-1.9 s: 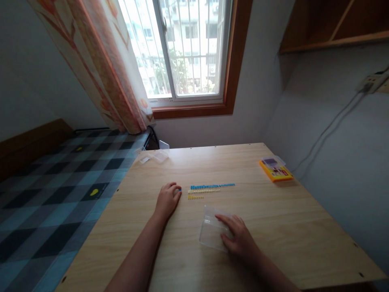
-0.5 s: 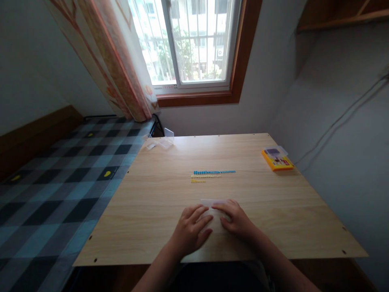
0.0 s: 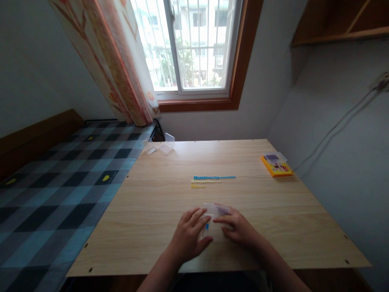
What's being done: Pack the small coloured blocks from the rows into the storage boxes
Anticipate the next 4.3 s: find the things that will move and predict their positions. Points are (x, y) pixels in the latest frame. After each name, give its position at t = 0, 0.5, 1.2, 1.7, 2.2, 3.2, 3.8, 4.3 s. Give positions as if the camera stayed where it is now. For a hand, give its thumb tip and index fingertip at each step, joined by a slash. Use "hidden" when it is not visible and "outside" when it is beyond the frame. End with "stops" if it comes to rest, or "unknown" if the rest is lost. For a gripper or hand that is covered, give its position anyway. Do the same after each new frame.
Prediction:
left hand: (210, 237)/(210, 218) (208, 233)/(210, 212) (208, 233)/(208, 210) (209, 238)/(208, 210) (211, 243)/(211, 212) (212, 243)/(212, 212) (212, 244)/(212, 212) (211, 243)/(211, 218)
right hand: (225, 227)/(212, 221) (224, 221)/(217, 217) (225, 222)/(217, 216) (227, 224)/(215, 218) (225, 225)/(213, 225) (212, 226)/(210, 226) stops

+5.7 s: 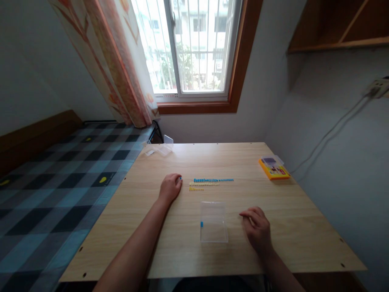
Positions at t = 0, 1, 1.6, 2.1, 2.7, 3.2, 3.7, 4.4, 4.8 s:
small blue block: (181, 179) (202, 224) (208, 225) hidden hidden hidden hidden (213, 230) (208, 222)
left hand: (184, 179)/(182, 176) (200, 226)/(204, 224) (208, 225)/(210, 225) (212, 222)/(214, 216) (206, 240)/(211, 213) (206, 241)/(211, 217) stops
right hand: (246, 215)/(240, 218) (234, 227)/(229, 230) (213, 228)/(213, 229) (217, 224)/(218, 227) (215, 229)/(219, 234) (214, 230)/(218, 235) (216, 231)/(217, 237) (220, 231)/(219, 237) (214, 225)/(214, 227)

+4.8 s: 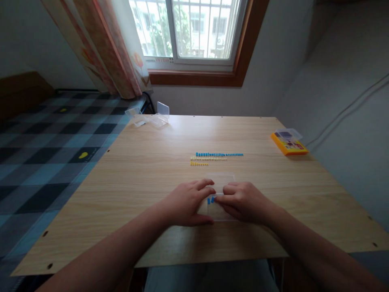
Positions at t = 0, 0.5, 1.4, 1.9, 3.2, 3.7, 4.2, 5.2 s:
right hand: (221, 203)/(220, 206) (220, 204)/(221, 206) (220, 204)/(219, 205) (220, 203)/(221, 205) (218, 209)/(218, 212) (220, 204)/(219, 207) (219, 203)/(221, 206) (198, 149)/(198, 150)

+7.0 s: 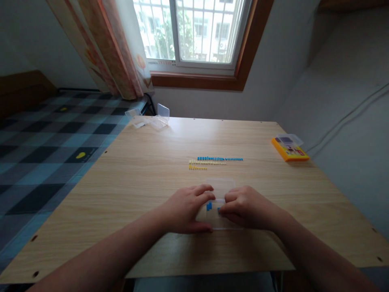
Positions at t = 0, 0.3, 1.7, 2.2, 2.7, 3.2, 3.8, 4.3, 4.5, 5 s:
small blue block: (219, 210) (213, 204) stops
small blue block: (199, 159) (199, 159) (199, 159) (197, 153) (226, 171) (223, 193) (220, 210) (216, 204) stops
right hand: (226, 211)/(229, 218) (219, 209)/(220, 213) (198, 154)/(196, 154) (199, 152)/(197, 153) (225, 172)/(225, 174) (224, 210)/(226, 217) (223, 209)/(226, 213) (221, 206)/(221, 211) stops

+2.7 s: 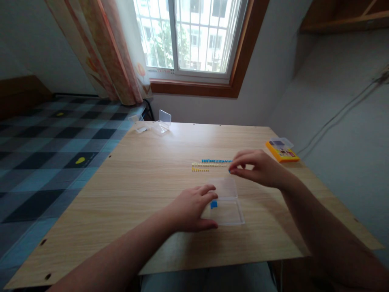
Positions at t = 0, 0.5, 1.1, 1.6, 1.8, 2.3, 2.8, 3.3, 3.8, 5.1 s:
small blue block: (230, 170) (226, 191) (223, 208) (220, 203) stops
small blue block: (203, 161) (203, 161) (203, 161) (203, 161) (203, 161) (203, 161) (203, 161) (201, 160) (215, 162) (222, 203)
right hand: (228, 171)/(228, 173) (227, 208)/(229, 214) (226, 207)/(229, 210) (224, 204)/(224, 209) (224, 204)/(225, 210) (225, 203)/(225, 208) (212, 157)/(209, 158) (201, 159)/(200, 159) (216, 163)/(214, 163) (230, 208)/(229, 213)

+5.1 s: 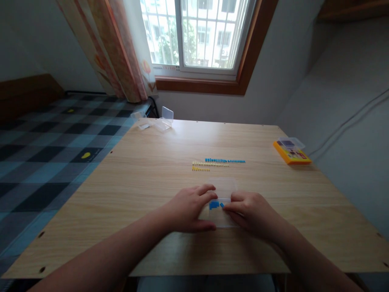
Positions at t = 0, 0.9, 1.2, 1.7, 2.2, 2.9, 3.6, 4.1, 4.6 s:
small blue block: (210, 161) (210, 161) (210, 161) (210, 161) (210, 161) (210, 161) (210, 159) (218, 153) (244, 164)
left hand: (215, 230)/(218, 201) (215, 230)/(217, 201) (214, 230)/(218, 201) (214, 231)/(218, 201) (214, 230)/(218, 201) (212, 233)/(220, 205) (196, 192)/(197, 195) (192, 176)/(189, 187) (194, 173)/(189, 187)
right hand: (230, 211)/(229, 216) (227, 208)/(226, 213) (226, 207)/(225, 211) (226, 208)/(226, 213) (225, 207)/(226, 212) (233, 156)/(231, 157) (213, 157)/(210, 159) (222, 153)/(221, 154) (242, 167)/(242, 170)

